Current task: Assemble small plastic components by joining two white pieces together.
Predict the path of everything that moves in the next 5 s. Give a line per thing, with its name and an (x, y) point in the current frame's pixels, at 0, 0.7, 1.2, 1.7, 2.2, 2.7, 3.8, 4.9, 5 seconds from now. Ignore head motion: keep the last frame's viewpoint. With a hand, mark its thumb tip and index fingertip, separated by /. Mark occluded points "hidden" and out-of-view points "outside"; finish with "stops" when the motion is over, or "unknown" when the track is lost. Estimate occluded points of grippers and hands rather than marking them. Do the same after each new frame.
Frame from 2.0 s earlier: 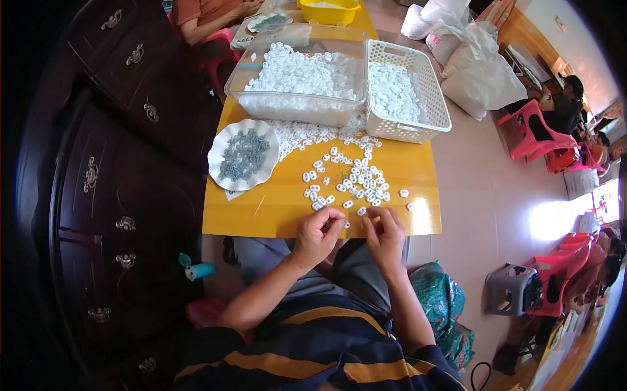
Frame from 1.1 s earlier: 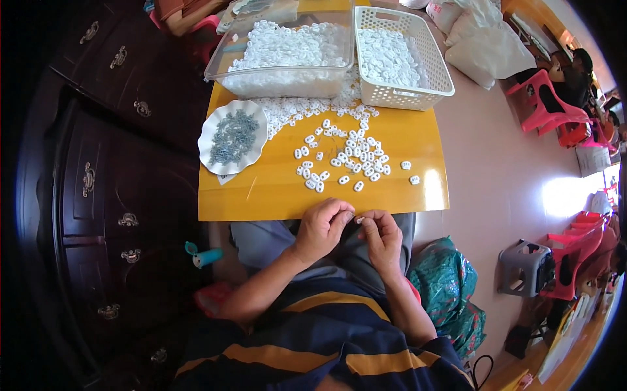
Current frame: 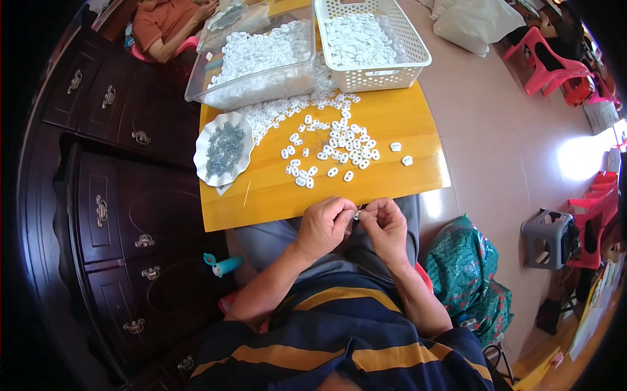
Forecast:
small white plastic insert: (358, 214) (370, 205) (370, 204) (369, 205) (387, 197) (378, 202) (363, 212) (369, 213) (368, 213)
white two-hole plastic shell: (349, 176) (349, 176) (346, 176) (354, 197) (392, 238) (362, 212) (365, 207) (368, 210) (367, 211)
left hand: (350, 211)/(351, 210) (349, 184)/(347, 170) (343, 182)/(344, 175) (348, 194)/(357, 191) (390, 240)/(394, 230) (359, 213)/(363, 208) (358, 205)/(363, 200) (371, 218)/(371, 200) (371, 218)/(371, 200)
right hand: (363, 212)/(367, 210) (375, 204)/(380, 200) (376, 202)/(379, 200) (377, 203)/(380, 200) (393, 197)/(394, 193) (384, 201)/(387, 197) (368, 211)/(371, 208) (378, 204)/(377, 201) (378, 204)/(377, 202)

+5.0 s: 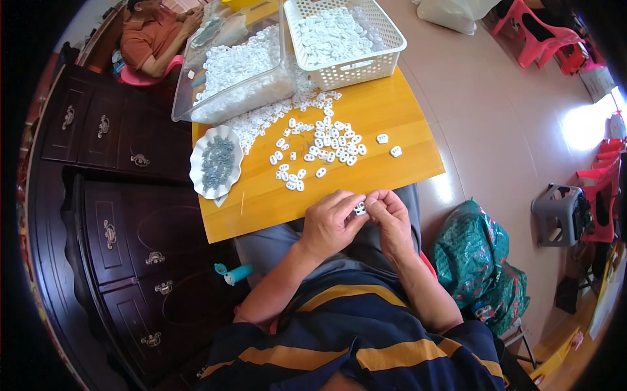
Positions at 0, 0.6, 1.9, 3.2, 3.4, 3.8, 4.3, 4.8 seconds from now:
white two-hole plastic shell: (360, 208) (364, 207) (395, 148) (385, 159) stops
left hand: (365, 215)/(363, 197) (369, 210)/(368, 197) (343, 184)/(342, 169) (348, 197)/(344, 176) (350, 197)/(345, 177) (349, 194)/(343, 180) (341, 207)/(335, 198) (341, 210)/(336, 211)
right hand: (371, 200)/(370, 197) (374, 202)/(377, 200) (408, 149)/(413, 149) (353, 166)/(358, 161) (350, 167)/(355, 162) (356, 175)/(363, 171) (350, 160)/(362, 161) (378, 153)/(382, 151)

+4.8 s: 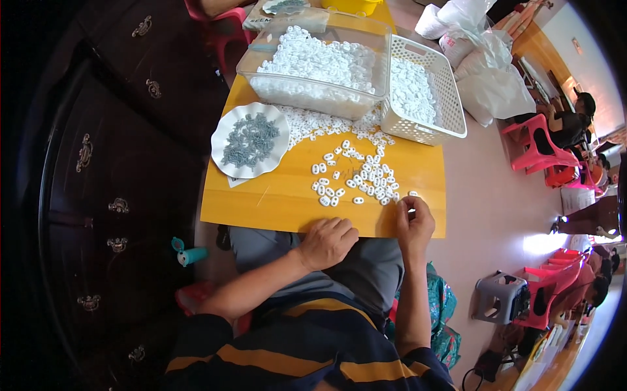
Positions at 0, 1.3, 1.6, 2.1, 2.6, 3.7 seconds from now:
left hand: (354, 239)/(350, 238) (326, 258)/(324, 259) (329, 250)/(327, 249) (316, 227)/(316, 226) (333, 235)/(335, 231) (343, 249)/(346, 241)
right hand: (402, 203)/(406, 203) (310, 188)/(311, 183) (310, 183)/(312, 176) (334, 215)/(337, 217) (336, 229)/(335, 222) (349, 246)/(345, 255)

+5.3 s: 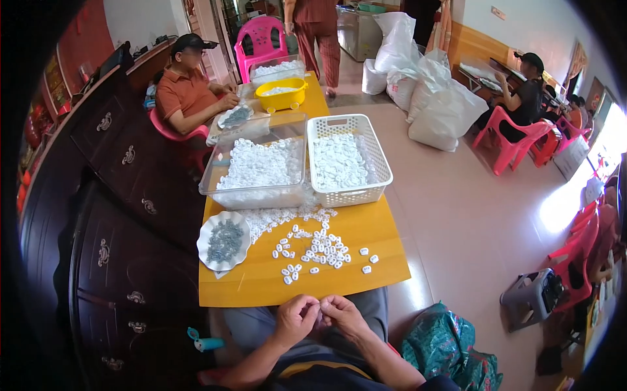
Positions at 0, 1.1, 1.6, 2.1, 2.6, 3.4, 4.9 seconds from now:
small white plastic insert: hidden (313, 303) (322, 302) (321, 304) (319, 305) (326, 298) (322, 301)
white two-hole plastic shell: (295, 276) (295, 276) (295, 276) (295, 276) (295, 276) (296, 275) (310, 300)
left hand: (317, 306)/(315, 305) (306, 302)/(305, 302) (310, 303)/(310, 302) (313, 306)/(313, 304) (314, 306)/(313, 304) (297, 284)/(296, 274) (310, 308)/(310, 294)

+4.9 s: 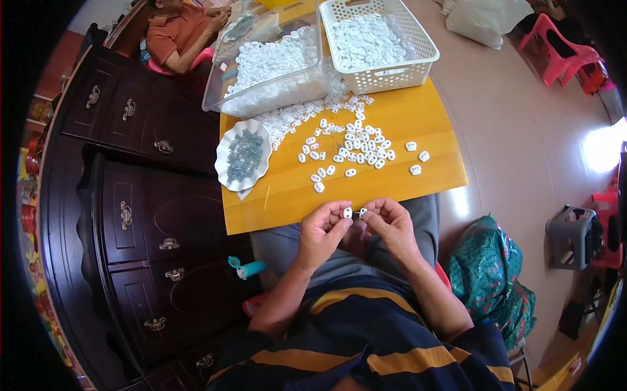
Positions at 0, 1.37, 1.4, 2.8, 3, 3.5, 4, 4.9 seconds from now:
white two-hole plastic shell: (348, 213) (345, 212) (344, 212) (356, 215) (357, 215) (364, 214) (364, 213) (405, 172)
left hand: (348, 222)/(347, 205) (345, 214)/(348, 208) (345, 214)/(348, 209) (352, 219)/(356, 204) (357, 227)/(362, 208) (364, 220)/(366, 202) (363, 217)/(365, 203) (403, 175)/(400, 166)
right hand: (366, 213)/(365, 210) (368, 212)/(368, 209) (368, 212)/(367, 209) (363, 215)/(361, 214) (361, 216)/(358, 217) (373, 206)/(363, 210) (371, 208)/(361, 213) (414, 192)/(408, 201)

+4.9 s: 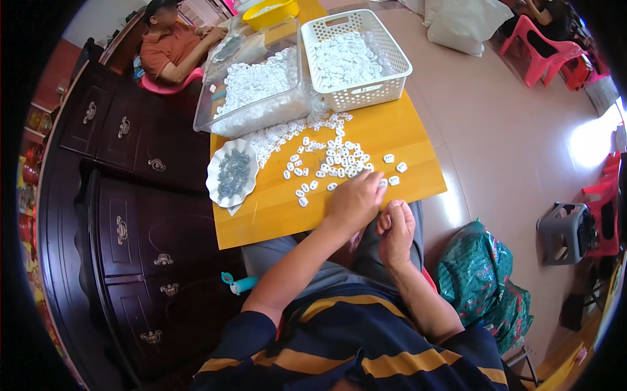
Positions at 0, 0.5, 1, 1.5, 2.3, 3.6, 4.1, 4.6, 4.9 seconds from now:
white two-hole plastic shell: (383, 183) (392, 167) (392, 167) (392, 167) (392, 167) (392, 167) (392, 167) hidden hidden
white two-hole plastic shell: (303, 201) (303, 201) (308, 199) (342, 217) (403, 183) (400, 183) (400, 183) hidden hidden
left hand: (383, 186)/(380, 178) (312, 204)/(310, 190) (308, 204)/(307, 197) (335, 212)/(340, 215) (311, 195)/(310, 189) (340, 180)/(336, 177) (299, 213)/(296, 211) (298, 217)/(295, 216) (303, 213)/(300, 211)
right hand: (394, 201)/(389, 211) (380, 205)/(376, 217) (372, 208)/(369, 221) (355, 215)/(348, 221) (405, 186)/(405, 180) (396, 273)/(379, 258) (485, 359)/(473, 356) (321, 209)/(328, 213) (342, 168)/(345, 164)

